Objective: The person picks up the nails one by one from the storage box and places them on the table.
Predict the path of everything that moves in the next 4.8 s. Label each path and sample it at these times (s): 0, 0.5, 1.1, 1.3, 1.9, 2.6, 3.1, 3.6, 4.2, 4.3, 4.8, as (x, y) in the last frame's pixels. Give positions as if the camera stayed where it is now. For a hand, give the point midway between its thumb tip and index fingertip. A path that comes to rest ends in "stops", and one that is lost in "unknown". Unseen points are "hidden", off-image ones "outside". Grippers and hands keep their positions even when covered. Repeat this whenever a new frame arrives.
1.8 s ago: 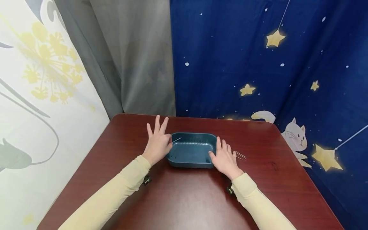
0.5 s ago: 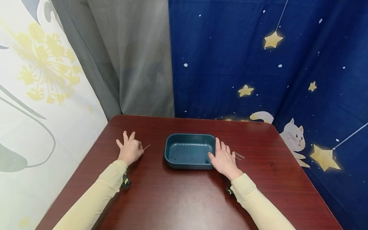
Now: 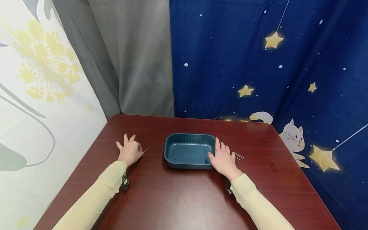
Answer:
left hand: (137, 154) (139, 153) (167, 145) (169, 153) (170, 153) (168, 150) (166, 148) (175, 148) (175, 154) (177, 154) (183, 155)

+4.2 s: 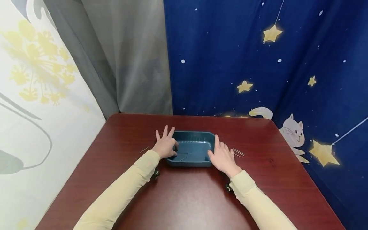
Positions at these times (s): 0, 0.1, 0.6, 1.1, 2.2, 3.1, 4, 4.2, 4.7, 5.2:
thin metal nail: (183, 153) (183, 153) hidden hidden hidden hidden (178, 137) (173, 135) (162, 138) (158, 145)
left hand: (174, 153) (175, 153) (182, 154) (182, 151) (175, 145) (174, 145) (168, 138) (164, 137) (154, 142) (151, 149)

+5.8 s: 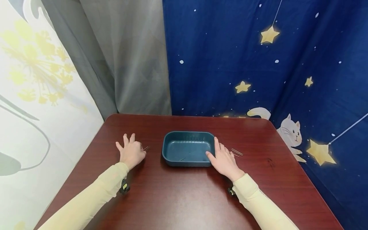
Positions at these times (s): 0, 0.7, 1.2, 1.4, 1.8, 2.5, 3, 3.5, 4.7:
thin metal nail: (145, 148) (138, 148) (134, 150) (131, 151) (127, 150) stops
left hand: (139, 154) (130, 154) (125, 155) (124, 156) (120, 155) (119, 154) (129, 148) (161, 140) (177, 148)

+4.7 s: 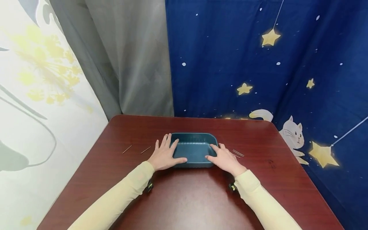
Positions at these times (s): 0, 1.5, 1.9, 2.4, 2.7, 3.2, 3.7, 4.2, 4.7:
left hand: (178, 149) (178, 151) (177, 155) (179, 161) (178, 159) (176, 159) (174, 159) (177, 156) (176, 156)

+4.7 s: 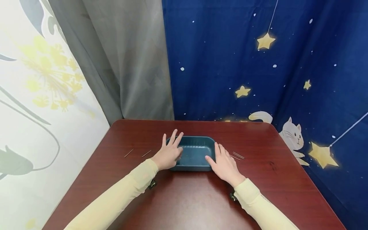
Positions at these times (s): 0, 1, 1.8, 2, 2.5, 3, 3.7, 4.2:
thin metal nail: hidden (165, 147) (144, 146) (143, 149) (143, 151) (142, 152) stops
left hand: (175, 158) (157, 149) (135, 149) (134, 151) (133, 153) (151, 149) (171, 155) (169, 154)

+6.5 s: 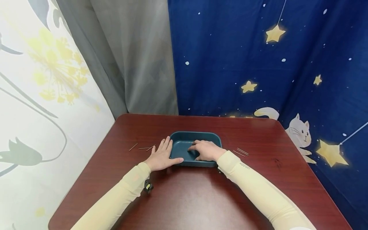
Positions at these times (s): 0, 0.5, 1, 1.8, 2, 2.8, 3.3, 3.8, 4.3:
thin metal nail: hidden hidden hidden hidden hidden hidden (211, 152) (218, 143) (233, 143)
right hand: (188, 156) (192, 152) (196, 159) (204, 165) (204, 160) (202, 160) (204, 151) (214, 142) (230, 142)

